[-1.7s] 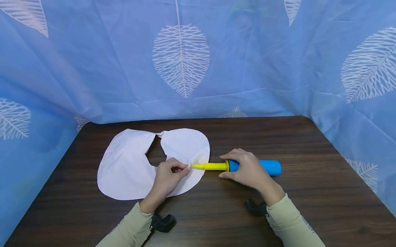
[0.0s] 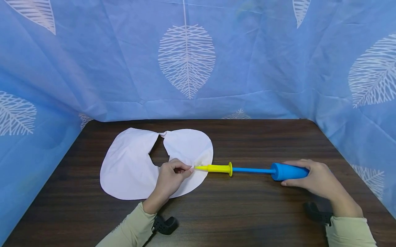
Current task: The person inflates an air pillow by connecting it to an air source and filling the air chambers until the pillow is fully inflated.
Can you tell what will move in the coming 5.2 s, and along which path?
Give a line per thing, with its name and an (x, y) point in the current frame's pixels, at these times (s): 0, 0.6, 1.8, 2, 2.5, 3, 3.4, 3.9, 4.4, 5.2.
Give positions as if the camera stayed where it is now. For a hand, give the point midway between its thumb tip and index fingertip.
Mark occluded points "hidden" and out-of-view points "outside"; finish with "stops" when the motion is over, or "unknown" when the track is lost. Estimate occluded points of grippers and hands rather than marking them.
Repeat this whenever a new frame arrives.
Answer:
blue and yellow hand pump: (277, 172) (278, 172) (245, 168) (242, 168) (242, 168) (251, 168) (257, 166) (252, 167) (240, 166) (249, 166)
right hand: (287, 172) (295, 172) (257, 168) (253, 168) (253, 168) (265, 167) (275, 165) (268, 165) (256, 164) (267, 165)

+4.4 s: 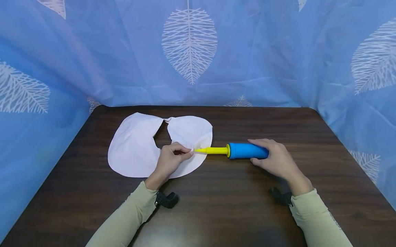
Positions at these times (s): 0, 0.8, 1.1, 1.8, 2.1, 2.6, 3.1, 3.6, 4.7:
blue and yellow hand pump: (239, 151) (248, 151) (257, 152) (248, 151) (242, 152) (241, 152) (261, 152) (260, 152) (239, 153)
right hand: (255, 149) (266, 151) (278, 151) (267, 150) (258, 150) (258, 151) (283, 151) (282, 151) (254, 151)

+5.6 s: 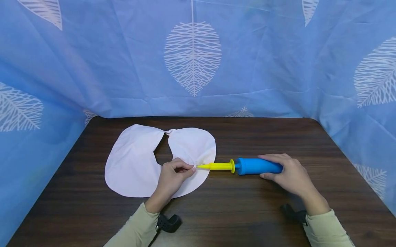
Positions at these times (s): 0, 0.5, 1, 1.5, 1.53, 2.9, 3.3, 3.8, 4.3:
blue and yellow hand pump: (246, 166) (267, 165) (261, 165) (247, 165) (246, 165) (268, 165) (262, 164) (248, 165) (244, 166)
right hand: (265, 165) (290, 164) (283, 164) (267, 164) (266, 164) (296, 164) (286, 164) (269, 164) (262, 165)

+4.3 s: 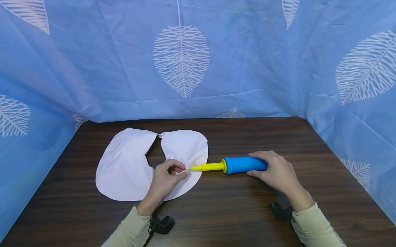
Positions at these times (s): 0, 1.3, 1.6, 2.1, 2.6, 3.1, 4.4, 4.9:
blue and yellow hand pump: (236, 165) (252, 165) (253, 164) (237, 166) (238, 166) (250, 165) (236, 166) (240, 165)
right hand: (253, 163) (275, 163) (274, 162) (254, 163) (258, 164) (274, 162) (259, 163) (265, 163)

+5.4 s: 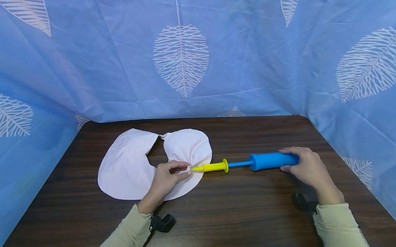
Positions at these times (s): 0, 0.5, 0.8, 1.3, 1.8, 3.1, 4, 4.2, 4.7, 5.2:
blue and yellow hand pump: (256, 162) (244, 164) (236, 165) (241, 164) (259, 161) (238, 164) (256, 160) (244, 161) (236, 163) (252, 160)
right hand: (284, 159) (270, 160) (258, 162) (266, 161) (289, 158) (262, 160) (283, 156) (270, 157) (260, 160) (282, 155)

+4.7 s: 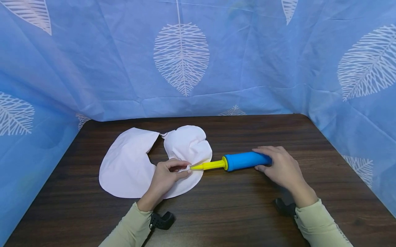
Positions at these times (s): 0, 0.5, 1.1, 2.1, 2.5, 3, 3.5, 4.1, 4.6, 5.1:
blue and yellow hand pump: (236, 162) (252, 159) (263, 158) (236, 167) (247, 167) (267, 167) (250, 165) (237, 166) (255, 165) (265, 163)
right hand: (260, 158) (282, 154) (297, 153) (261, 167) (276, 167) (304, 166) (280, 164) (262, 164) (288, 162) (301, 161)

